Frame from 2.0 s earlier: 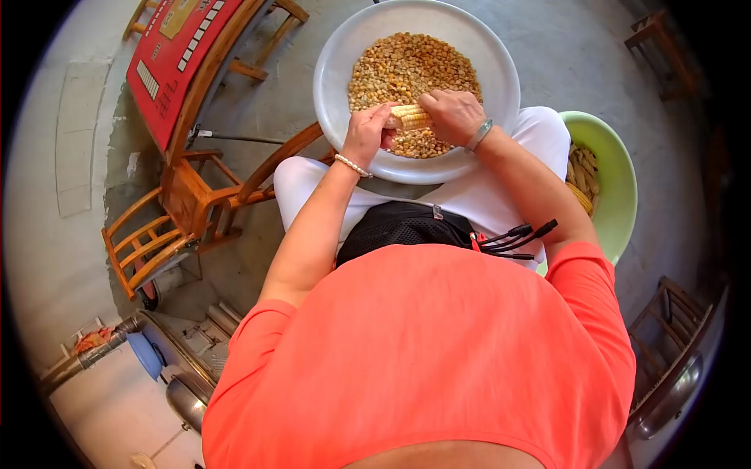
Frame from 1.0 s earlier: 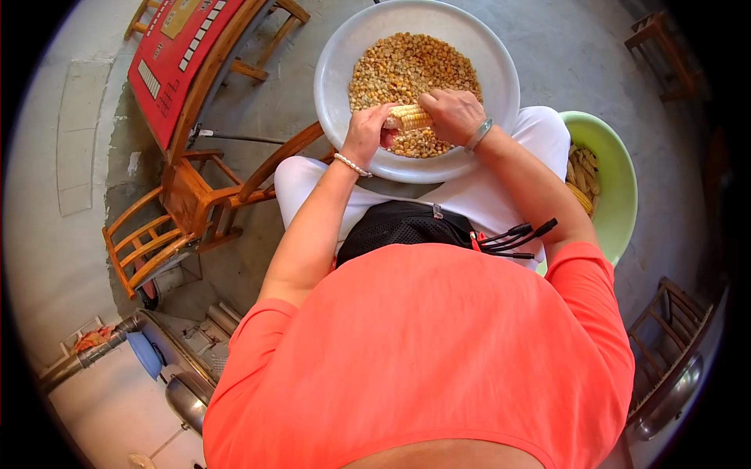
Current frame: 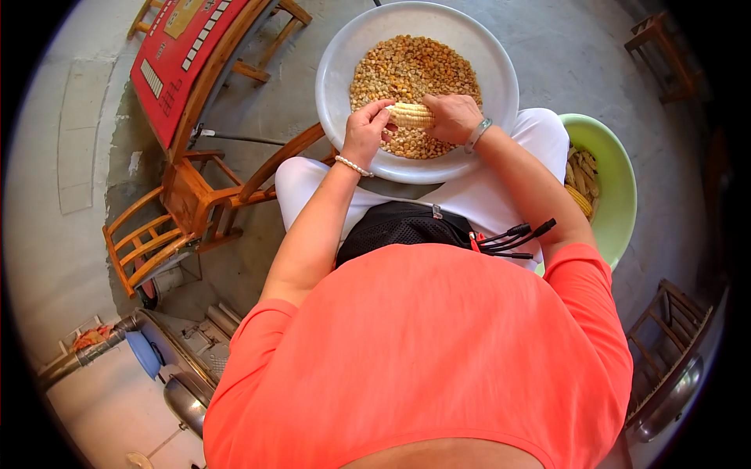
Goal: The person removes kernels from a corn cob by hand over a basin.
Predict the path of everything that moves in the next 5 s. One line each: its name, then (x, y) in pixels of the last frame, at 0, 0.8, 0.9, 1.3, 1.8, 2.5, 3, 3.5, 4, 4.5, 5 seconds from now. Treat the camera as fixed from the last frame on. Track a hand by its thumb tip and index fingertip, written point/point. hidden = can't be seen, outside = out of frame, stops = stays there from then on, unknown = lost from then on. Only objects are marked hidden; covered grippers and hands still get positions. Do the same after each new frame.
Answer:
left hand: (386, 107)/(394, 102) (397, 113)/(399, 111) (397, 113)/(399, 113) (390, 105)/(395, 117) (392, 103)/(398, 116) (392, 107)/(392, 123) (392, 105)/(394, 121) (393, 108)/(397, 112) (395, 107)/(395, 117) stops

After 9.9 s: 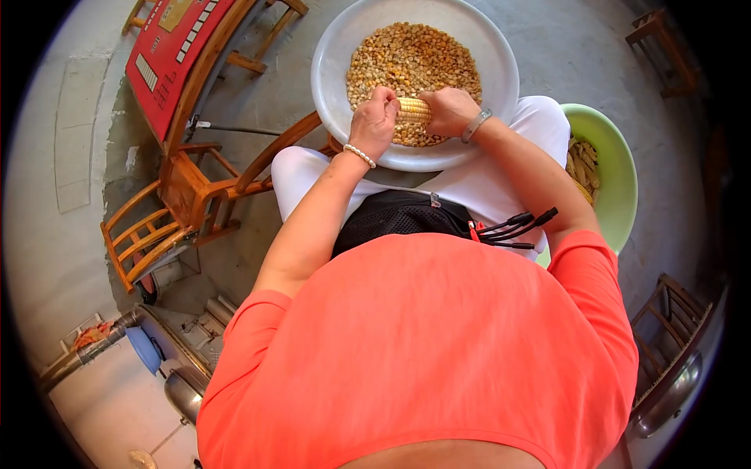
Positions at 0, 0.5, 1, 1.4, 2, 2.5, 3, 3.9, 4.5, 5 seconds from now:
left hand: (397, 100)/(392, 101) (397, 107)/(395, 102) (396, 108)/(396, 102) (398, 105)/(391, 102) (394, 104)/(392, 103) (396, 115)/(395, 110) (384, 104)/(379, 100) (387, 100)/(390, 90) (390, 107)/(393, 91) (394, 95)/(396, 104)

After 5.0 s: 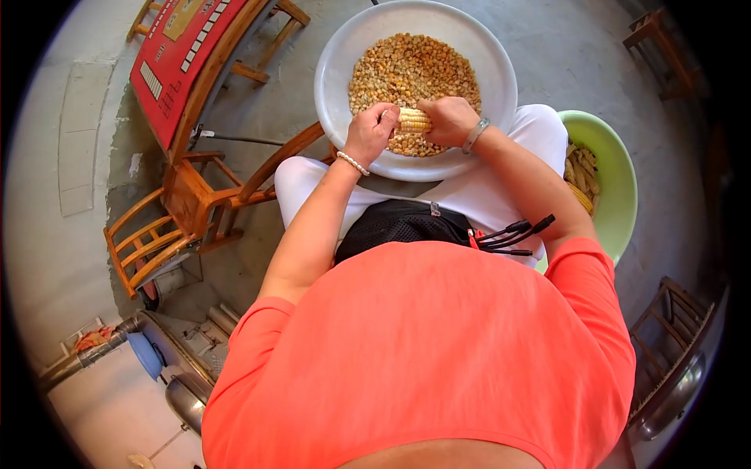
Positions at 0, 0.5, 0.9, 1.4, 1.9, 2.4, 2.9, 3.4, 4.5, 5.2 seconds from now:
left hand: (395, 107)/(397, 115) (391, 104)/(399, 111) (396, 118)/(395, 104) (399, 123)/(394, 116) (397, 125)/(394, 121) (396, 130)/(393, 124) (398, 132)/(394, 128) (388, 112)/(385, 114) (400, 116)/(401, 104) (401, 117)/(398, 100)
right hand: (431, 128)/(427, 118) (432, 126)/(429, 117) (435, 123)/(431, 114) (437, 129)/(433, 118) (438, 134)/(433, 124) (441, 130)/(436, 122) (442, 130)/(436, 124) (441, 114)/(437, 107) (433, 122)/(431, 109) (430, 128)/(431, 112)

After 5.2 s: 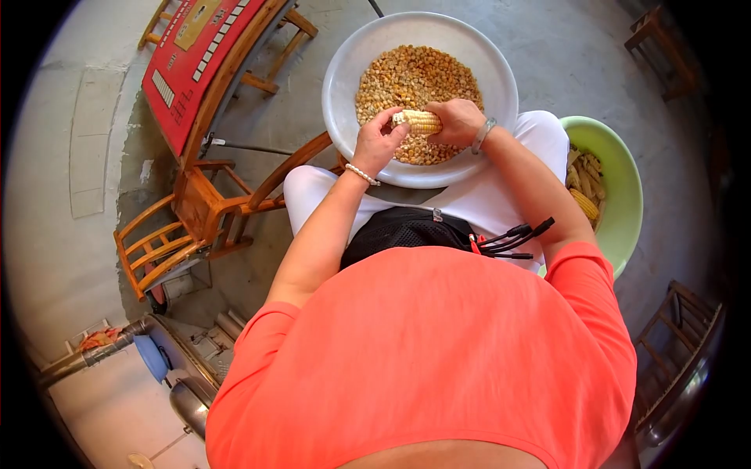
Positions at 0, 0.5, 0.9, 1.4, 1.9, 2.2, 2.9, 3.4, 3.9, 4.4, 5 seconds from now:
left hand: (405, 126)/(402, 110) (401, 127)/(400, 107) (401, 122)/(397, 112) (404, 128)/(396, 112) (400, 124)/(397, 111) (400, 122)/(397, 132) stops
right hand: (433, 137)/(434, 121) (436, 141)/(431, 124) (440, 143)/(434, 128) (439, 148)/(431, 132) (438, 145)/(430, 130) (436, 140)/(430, 126) (429, 146)/(426, 136) (434, 137)/(428, 121) stops

